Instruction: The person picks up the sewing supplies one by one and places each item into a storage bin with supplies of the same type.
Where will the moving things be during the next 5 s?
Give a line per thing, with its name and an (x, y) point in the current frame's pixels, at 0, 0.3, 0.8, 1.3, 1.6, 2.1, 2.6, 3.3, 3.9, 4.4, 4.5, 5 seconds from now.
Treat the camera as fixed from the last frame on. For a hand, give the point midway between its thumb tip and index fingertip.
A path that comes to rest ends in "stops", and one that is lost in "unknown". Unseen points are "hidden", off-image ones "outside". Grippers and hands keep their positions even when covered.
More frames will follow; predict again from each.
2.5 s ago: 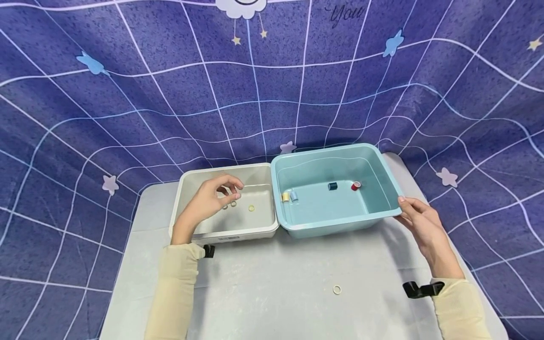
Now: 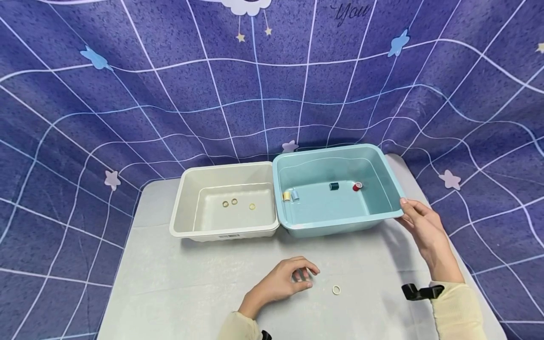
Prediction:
pale cream ring: (337, 290) (337, 290) (337, 290) (337, 290) (337, 290) (337, 290) (335, 291) (333, 290) (321, 276) (314, 270) (311, 267) (295, 249)
left hand: (310, 278) (316, 280) (320, 284) (323, 289) (323, 291) (327, 293) (330, 293) (333, 291) (318, 278) (311, 272) (308, 268) (293, 252)

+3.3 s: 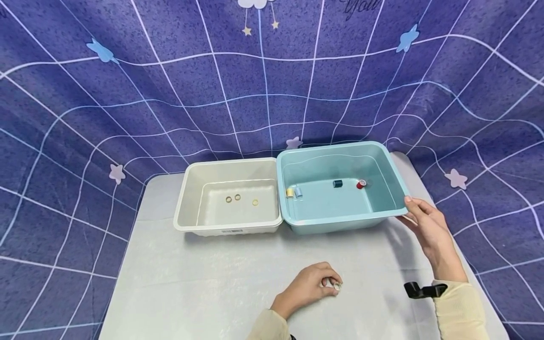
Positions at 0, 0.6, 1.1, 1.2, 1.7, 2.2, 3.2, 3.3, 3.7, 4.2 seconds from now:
pale cream ring: (336, 287) (323, 273) (317, 267) (314, 264) (299, 246) (280, 225) (253, 187) (252, 184) (251, 174) (251, 173)
left hand: (335, 288) (320, 275) (314, 268) (311, 265) (296, 249) (278, 228) (251, 189) (249, 186) (248, 176) (248, 175)

